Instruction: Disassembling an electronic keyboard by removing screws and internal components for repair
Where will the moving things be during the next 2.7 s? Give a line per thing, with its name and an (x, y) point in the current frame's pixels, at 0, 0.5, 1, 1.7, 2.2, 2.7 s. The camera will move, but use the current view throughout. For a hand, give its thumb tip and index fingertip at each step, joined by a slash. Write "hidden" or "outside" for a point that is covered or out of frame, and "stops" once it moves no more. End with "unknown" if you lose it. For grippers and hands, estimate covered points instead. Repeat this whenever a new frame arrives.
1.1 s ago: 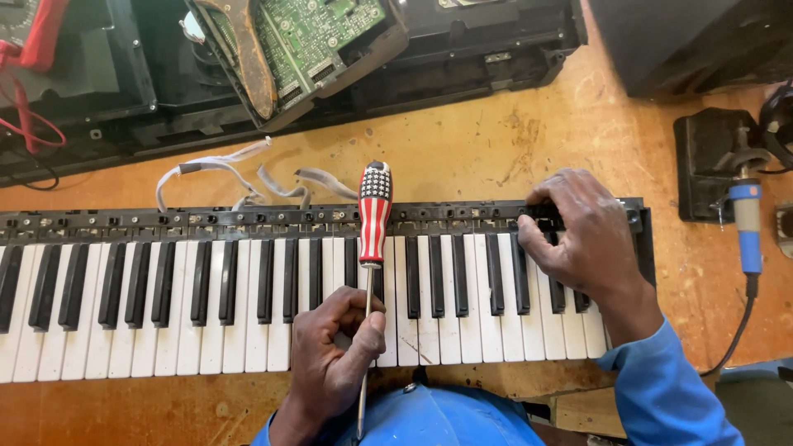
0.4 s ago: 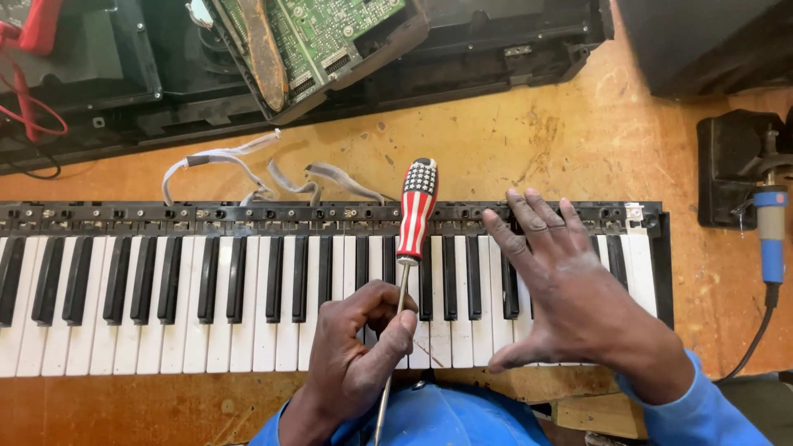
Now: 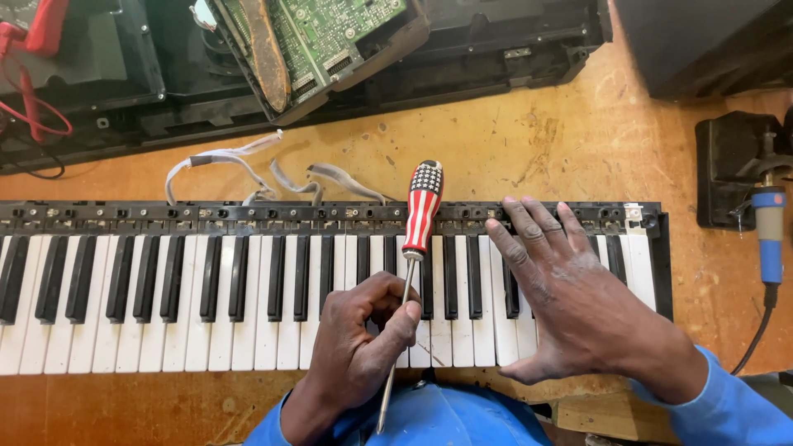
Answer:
screwdriver with American flag handle: (418, 235) (483, 243) (553, 222) (391, 140) (390, 169) (390, 177)
left hand: (418, 305)/(413, 321) (459, 329)/(459, 330) (453, 272)/(459, 259) (402, 212)/(398, 203) stops
right hand: (498, 385)/(491, 223) (548, 285)/(552, 167) (671, 256)/(701, 128) (314, 208)/(376, 69) (365, 155)/(353, 61) (379, 137)/(327, 100)

